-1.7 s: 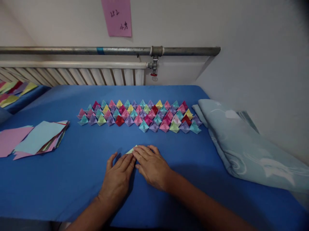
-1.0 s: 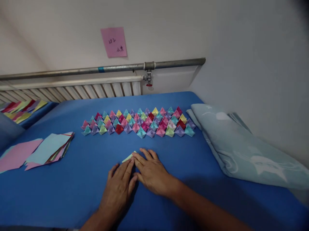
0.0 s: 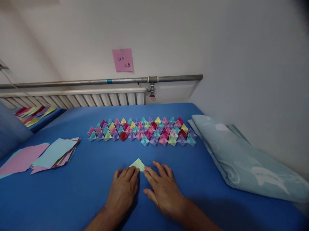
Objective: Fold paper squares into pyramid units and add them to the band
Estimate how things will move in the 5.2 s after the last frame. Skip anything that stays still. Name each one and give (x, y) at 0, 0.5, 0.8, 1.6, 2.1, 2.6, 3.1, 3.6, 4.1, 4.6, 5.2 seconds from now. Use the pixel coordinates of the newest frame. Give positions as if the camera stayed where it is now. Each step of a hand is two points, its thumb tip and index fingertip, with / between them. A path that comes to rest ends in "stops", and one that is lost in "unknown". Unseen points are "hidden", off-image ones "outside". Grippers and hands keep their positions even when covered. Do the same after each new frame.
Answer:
light green folded paper: (138, 165) (141, 167) (140, 166) (141, 165) (141, 165) (140, 164) (139, 157) (145, 172) (140, 174) (147, 167) (150, 170)
left hand: (133, 178)/(139, 169) (137, 164)/(142, 159) (136, 171)/(140, 165) (138, 168)/(141, 166) (139, 168)/(140, 166) (138, 167)/(140, 165) (136, 158)/(139, 158) (148, 175)/(145, 171) (144, 175)/(142, 170) (146, 169)/(145, 163) (146, 170)/(145, 169)
right hand: (142, 190)/(141, 172) (144, 187)/(142, 172) (150, 179)/(146, 167) (151, 179)/(148, 169) (151, 179)/(147, 169) (153, 178)/(148, 169) (153, 173)/(150, 169) (159, 176)/(156, 155) (162, 175)/(159, 164) (154, 172)/(149, 161) (157, 171)/(151, 166)

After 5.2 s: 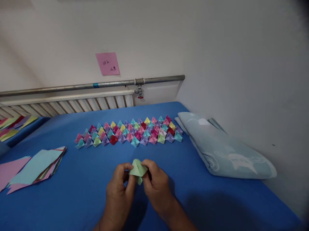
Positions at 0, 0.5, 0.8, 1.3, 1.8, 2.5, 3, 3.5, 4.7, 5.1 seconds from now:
light green folded paper: (138, 169) (137, 176) (133, 177) (132, 180) (132, 188) (129, 178) (130, 181) (133, 182) (131, 187) (130, 187)
left hand: (134, 171)/(133, 170) (132, 179)/(135, 172) (132, 176)/(129, 175) (132, 177)/(131, 170) (131, 173)/(130, 182) (128, 166)/(124, 178) (126, 169)/(126, 178) (130, 174)/(132, 183) (126, 183)/(123, 185) (124, 190)/(131, 187)
right hand: (145, 169)/(139, 165) (148, 174)/(135, 172) (143, 179)/(132, 174) (134, 172)/(133, 181) (131, 177)/(134, 182) (130, 187)/(133, 193) (130, 181)/(131, 183) (132, 175)/(134, 167) (130, 175)/(132, 174) (132, 183)/(130, 184)

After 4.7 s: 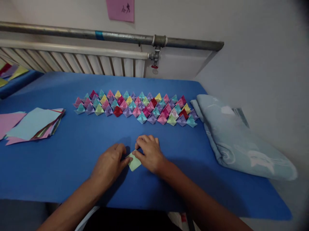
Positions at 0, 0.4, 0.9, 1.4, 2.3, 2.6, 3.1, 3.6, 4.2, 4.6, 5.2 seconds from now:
light green folded paper: (135, 161) (134, 161) (134, 160) (135, 160) (134, 160) (135, 160) (134, 161) (135, 161) (137, 158) (143, 158) (139, 162)
left hand: (129, 156)/(126, 158) (127, 163)/(134, 162) (128, 164)/(132, 160) (128, 161)/(132, 159) (130, 157)/(129, 157) (132, 154)/(127, 157) (128, 155)/(131, 154) (132, 158)/(131, 162) (138, 158)/(134, 157) (141, 155)/(134, 159) (133, 159)/(138, 161)
right hand: (134, 150)/(136, 150) (137, 159)/(134, 158) (137, 166)/(135, 161) (144, 162)/(138, 163) (144, 160)/(138, 162) (143, 162)/(139, 162) (144, 164)/(138, 162) (142, 170)/(139, 162) (151, 167)/(147, 158) (142, 163)/(141, 158) (149, 165)/(140, 164)

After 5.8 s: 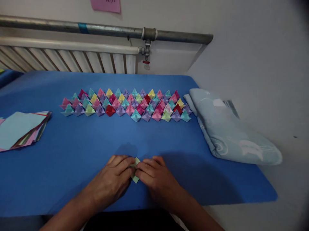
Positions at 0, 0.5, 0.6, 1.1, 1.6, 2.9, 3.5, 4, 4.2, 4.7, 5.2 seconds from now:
light green folded paper: (136, 170) (137, 170) (137, 170) (137, 169) (137, 169) (136, 170) (135, 170) (136, 169) (136, 168) (137, 166) (136, 164)
left hand: (130, 171)/(137, 169) (130, 174)/(136, 170) (129, 176)/(136, 171) (130, 176)/(139, 174) (129, 175)/(138, 174) (132, 183)/(139, 172) (126, 179)/(140, 170) (131, 181)/(139, 169) (131, 177)/(139, 169) (132, 174)/(139, 169) (132, 168)/(135, 163)
right hand: (142, 174)/(132, 175) (143, 169)/(140, 161) (142, 170)/(139, 161) (139, 169)/(137, 158) (144, 168)/(140, 160) (145, 176)/(133, 176) (143, 176)/(135, 175) (143, 171)/(138, 172) (145, 169)/(139, 169) (144, 169)/(140, 174) (143, 164)/(141, 171)

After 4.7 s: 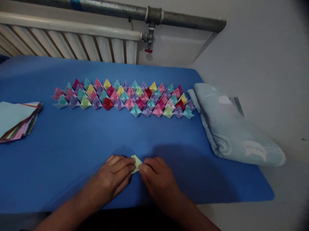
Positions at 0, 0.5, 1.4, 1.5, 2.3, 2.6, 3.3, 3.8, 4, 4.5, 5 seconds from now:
light green folded paper: (136, 164) (135, 162) (134, 162) (134, 162) (135, 162) (135, 162) (139, 162) (132, 155) (137, 155) (144, 158) (140, 165)
left hand: (131, 172)/(138, 167) (130, 166)/(133, 161) (128, 162)/(126, 167) (128, 162)/(125, 167) (114, 178)/(130, 167) (122, 175)/(131, 168) (134, 163)/(136, 164) (129, 156)/(134, 152) (133, 156)/(138, 151) (141, 158)/(140, 153) (142, 164)/(139, 161)
right hand: (143, 168)/(139, 172) (142, 162)/(140, 169) (139, 161)/(140, 164) (139, 161)/(140, 164) (144, 164)/(146, 157) (143, 163)/(141, 157) (154, 160)/(152, 158) (154, 160)/(151, 159) (144, 161)/(144, 165) (152, 159)/(144, 158) (152, 164)/(147, 158)

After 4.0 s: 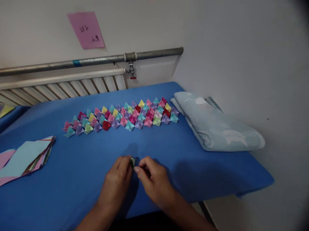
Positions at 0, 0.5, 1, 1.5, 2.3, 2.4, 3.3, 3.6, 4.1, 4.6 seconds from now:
light green folded paper: (133, 162) (137, 163) (132, 168) (131, 173) (131, 169) (132, 167) (132, 175) stops
left hand: (129, 164)/(133, 159) (134, 163)/(134, 160) (133, 166)/(133, 166) (131, 163)/(130, 174) (132, 165)/(129, 178) (133, 165)/(131, 179) (125, 177)/(132, 174) (126, 181)/(132, 174) (127, 180)/(131, 175) (126, 178)/(132, 175)
right hand: (139, 166)/(139, 170) (144, 163)/(136, 162) (141, 165)/(137, 161) (132, 178)/(135, 184) (131, 177)/(135, 184) (133, 175)/(137, 182) (136, 173)/(130, 176) (136, 180)/(133, 174) (138, 178)/(134, 175) (139, 174)/(136, 176)

